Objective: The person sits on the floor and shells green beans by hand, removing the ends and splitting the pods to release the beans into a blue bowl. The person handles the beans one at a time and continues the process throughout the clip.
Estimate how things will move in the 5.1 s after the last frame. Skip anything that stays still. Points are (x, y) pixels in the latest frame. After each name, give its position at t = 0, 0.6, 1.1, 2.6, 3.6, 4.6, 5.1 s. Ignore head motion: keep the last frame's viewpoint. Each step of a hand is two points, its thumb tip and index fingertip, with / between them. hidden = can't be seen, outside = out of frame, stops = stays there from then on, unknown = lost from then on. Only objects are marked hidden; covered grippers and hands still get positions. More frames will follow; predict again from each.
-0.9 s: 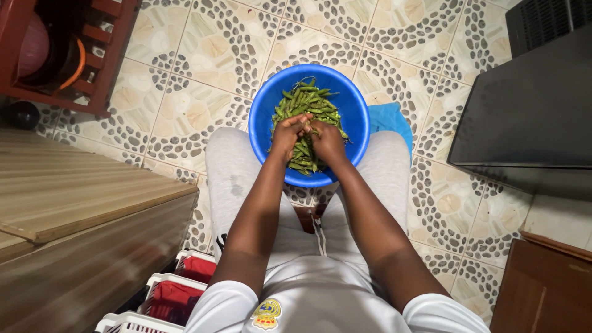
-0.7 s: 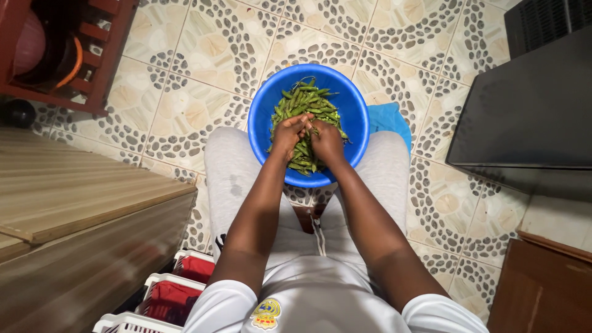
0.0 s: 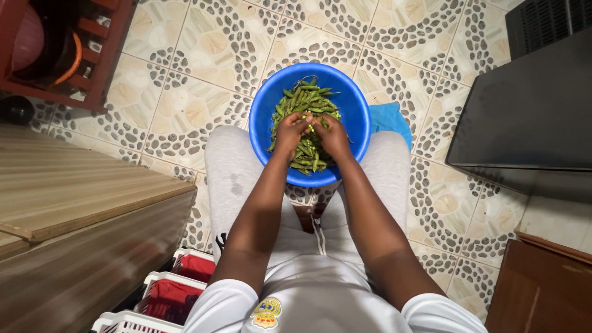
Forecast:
left hand: (311, 116)/(310, 114) (304, 121)/(307, 109) (299, 114)/(305, 113) (303, 124)/(305, 121) (310, 129)/(312, 127) (306, 133)/(312, 131) (313, 146)/(313, 142)
right hand: (313, 122)/(313, 121) (312, 127)/(316, 120) (311, 126)/(313, 118) (329, 119)/(326, 112) (311, 122)/(314, 122) (342, 110)/(341, 109) (341, 110)/(338, 115)

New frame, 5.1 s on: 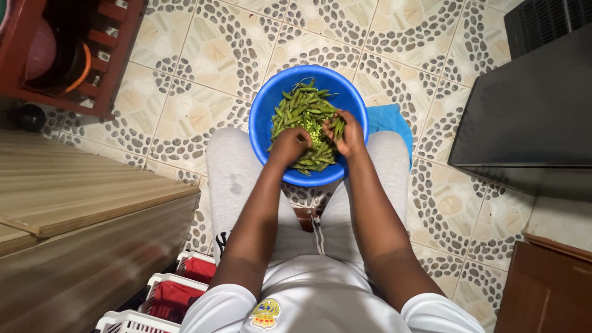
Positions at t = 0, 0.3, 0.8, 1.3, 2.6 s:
green bean pod: (302, 140) (297, 125) (305, 128) (304, 127) hidden
bunch of empty green pods: (338, 127) (328, 136) (315, 134) (315, 132) (329, 132)
left hand: (311, 146)/(310, 141) (294, 122)/(291, 117) (306, 122)/(303, 117) (304, 118)/(302, 117) (307, 127)/(297, 135)
right hand: (337, 110)/(334, 114) (327, 119)/(326, 121) (301, 132)/(302, 135) (304, 125)/(304, 132) (325, 110)/(321, 113)

